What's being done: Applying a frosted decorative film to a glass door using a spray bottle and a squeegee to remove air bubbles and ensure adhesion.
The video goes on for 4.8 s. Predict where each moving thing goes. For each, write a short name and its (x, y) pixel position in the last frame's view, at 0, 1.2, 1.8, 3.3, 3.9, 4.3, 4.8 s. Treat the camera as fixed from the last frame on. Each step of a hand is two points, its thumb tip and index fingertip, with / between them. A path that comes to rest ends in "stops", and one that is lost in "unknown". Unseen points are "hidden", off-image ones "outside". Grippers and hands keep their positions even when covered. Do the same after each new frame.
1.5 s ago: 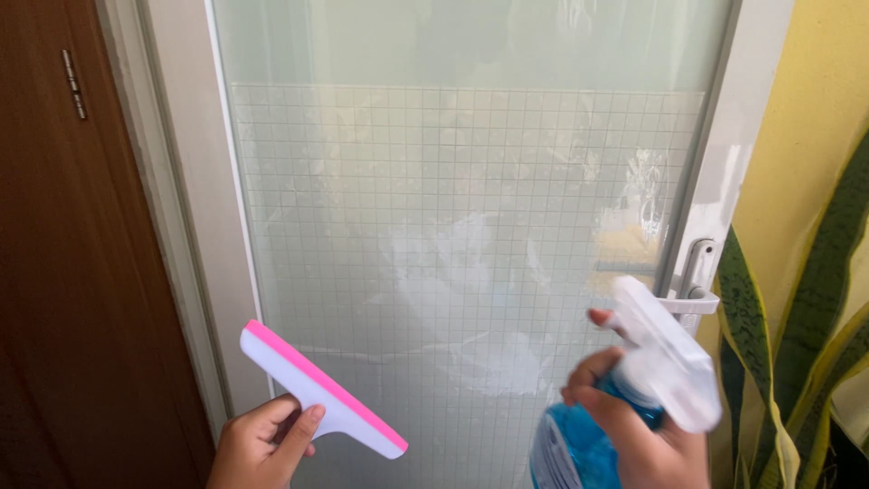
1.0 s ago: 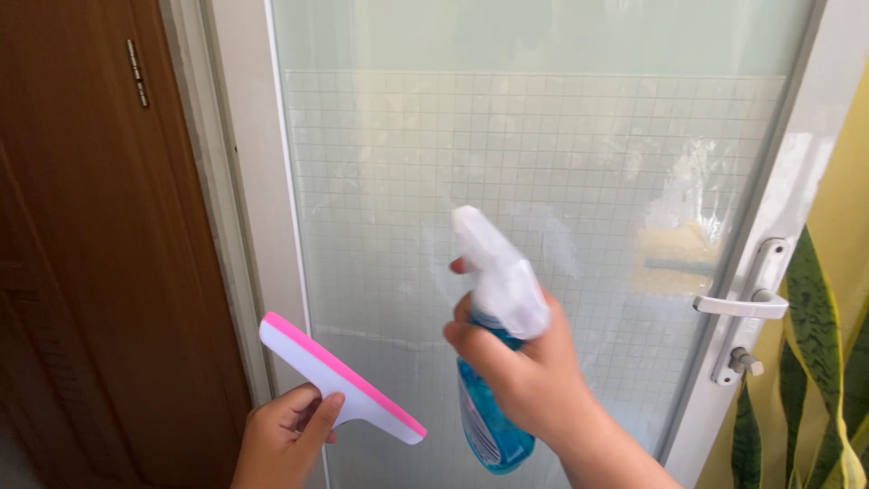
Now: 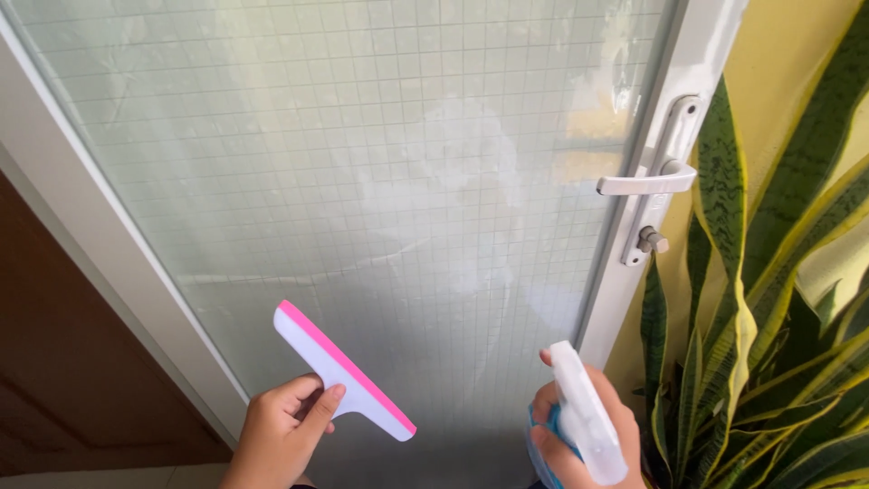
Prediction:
white squeegee with pink blade: (342, 375) (300, 392) (289, 399) (539, 440) (603, 475) (578, 429) (480, 263)
blue spray bottle with white trigger head: (573, 441) (596, 468) (525, 465) outside outside outside hidden
left hand: (337, 391)/(323, 423) (298, 407)/(295, 439) (292, 414)/(293, 445) (538, 468)/(533, 482) outside (580, 451)/(569, 472) (489, 302)/(475, 315)
right hand: (535, 419)/(546, 355) (567, 454)/(564, 406) (516, 488)/(498, 438) outside outside outside (501, 296)/(509, 289)

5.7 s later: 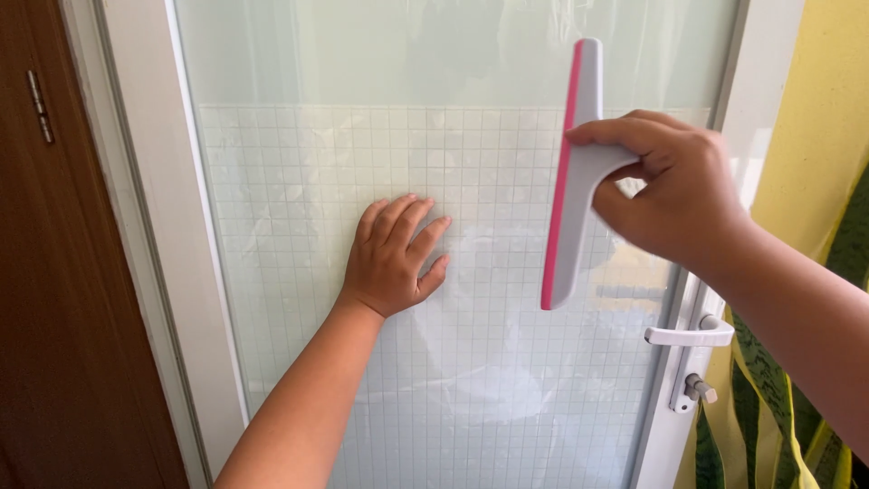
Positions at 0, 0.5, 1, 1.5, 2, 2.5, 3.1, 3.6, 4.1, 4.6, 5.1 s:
white squeegee with pink blade: (576, 170) (479, 154) (474, 141) (473, 141) (475, 143) (506, 141) (559, 140) (608, 137) (688, 135) (705, 130) (484, 102)
right hand: (605, 185)/(569, 143) (492, 163)/(502, 159) (475, 138)/(500, 149) (472, 145)/(514, 150) (472, 146)/(515, 158) (506, 146)/(545, 164) (557, 145)/(598, 164) (602, 141)/(640, 166) (683, 138)/(720, 164) (701, 126)/(733, 155) (488, 100)/(524, 120)

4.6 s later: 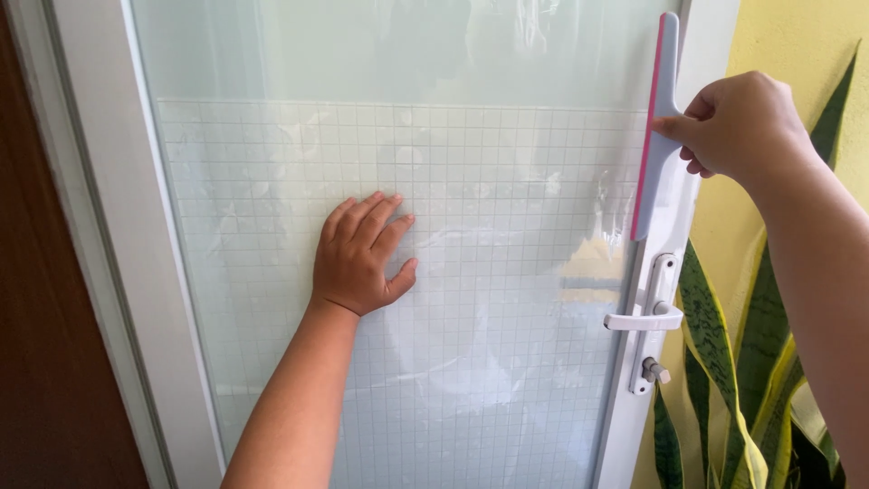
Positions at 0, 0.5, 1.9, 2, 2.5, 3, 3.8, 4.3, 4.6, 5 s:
white squeegee with pink blade: (659, 128) (449, 99) (505, 152) (462, 169) (434, 172) (454, 174) (587, 172) (622, 175) (640, 177) (646, 179)
left hand: (415, 254)/(410, 220) (414, 254)/(409, 220) (411, 256)/(406, 220) (412, 258)/(406, 221) (411, 259)/(406, 222) (409, 257)/(404, 221) (406, 254)/(401, 221) (407, 254)/(403, 221) (413, 273)/(408, 222) (411, 273)/(407, 220)
right hand: (654, 124)/(684, 151) (453, 97)/(489, 116) (516, 157)/(527, 168) (470, 177)/(485, 186) (432, 178)/(452, 189) (457, 183)/(478, 187) (586, 177)/(614, 198) (620, 180)/(646, 201) (637, 179)/(665, 204) (644, 180)/(670, 204)

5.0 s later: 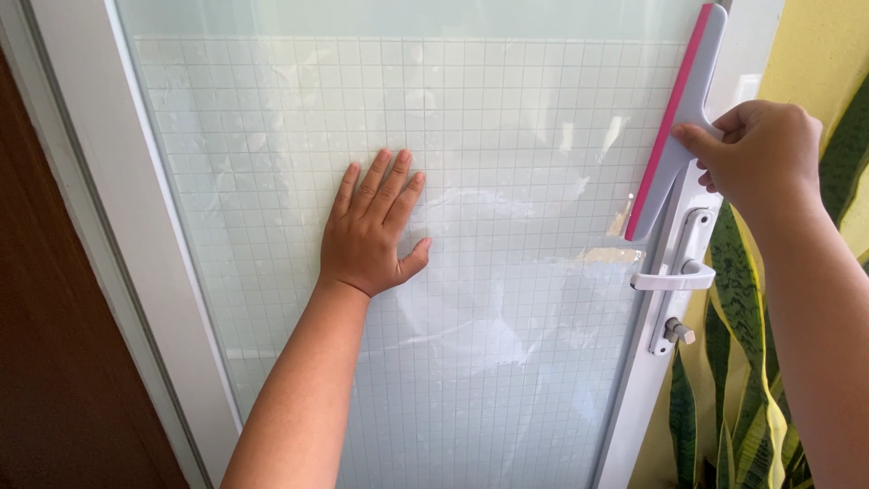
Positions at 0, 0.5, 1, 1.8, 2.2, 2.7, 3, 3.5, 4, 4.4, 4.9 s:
white squeegee with pink blade: (679, 125) (683, 126) (459, 163) (539, 163) (611, 164) (675, 169) (572, 183) (452, 200) (528, 195) (593, 198) (665, 200)
right hand: (676, 127)/(704, 152) (685, 127)/(703, 152) (462, 181)/(481, 187) (546, 173)/(570, 180) (611, 172)/(641, 188) (671, 175)/(697, 196) (577, 199)/(591, 209) (456, 215)/(476, 221) (532, 208)/(558, 210) (593, 204)/(620, 219) (665, 205)/(693, 229)

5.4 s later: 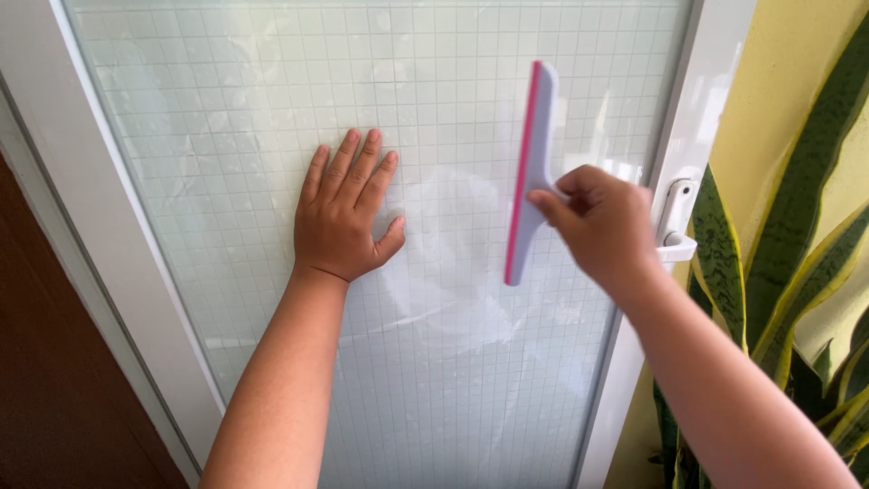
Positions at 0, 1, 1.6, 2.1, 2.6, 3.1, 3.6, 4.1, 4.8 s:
white squeegee with pink blade: (532, 175) (574, 201) (628, 201) (642, 202) (651, 206) (588, 202) (256, 51) (409, 128) (411, 123)
left hand: (401, 214)/(396, 155) (399, 209)/(394, 154) (399, 209)/(394, 155) (399, 210)/(395, 157) (399, 212)/(393, 159) (468, 311)/(468, 282) (249, 94)/(289, 117) (392, 126)/(388, 133) (404, 134)/(387, 137)
right hand: (536, 199)/(553, 206) (575, 206)/(604, 220) (629, 204)/(657, 218) (643, 210)/(674, 238) (656, 216)/(689, 239) (591, 212)/(584, 240) (472, 185)/(477, 171) (451, 215)/(522, 68) (423, 221)/(503, 90)

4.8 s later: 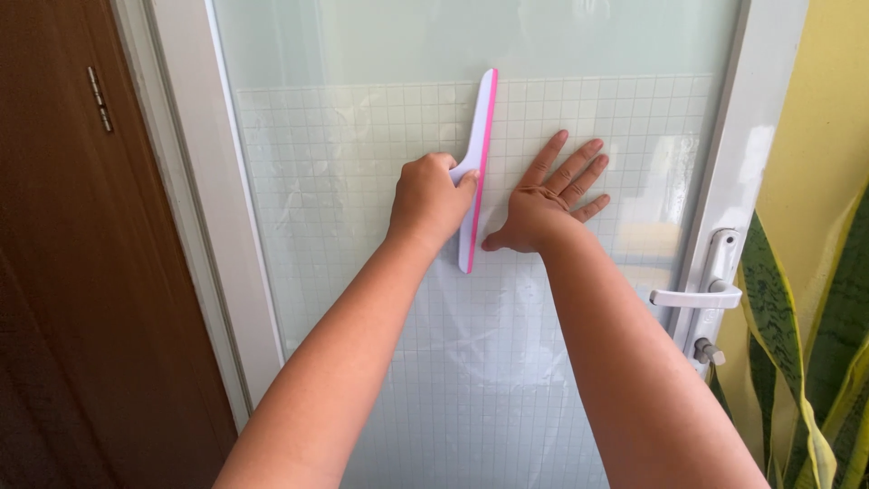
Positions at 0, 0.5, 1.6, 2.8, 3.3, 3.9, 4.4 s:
white squeegee with pink blade: (475, 170) (433, 172) (263, 183) (481, 125) (458, 126) (360, 134) (261, 147)
left hand: (469, 179)/(453, 181) (423, 181)/(410, 186) (258, 191)/(246, 199) (478, 129)/(464, 131) (454, 134)/(436, 134) (356, 142)/(341, 144) (252, 155)/(244, 163)

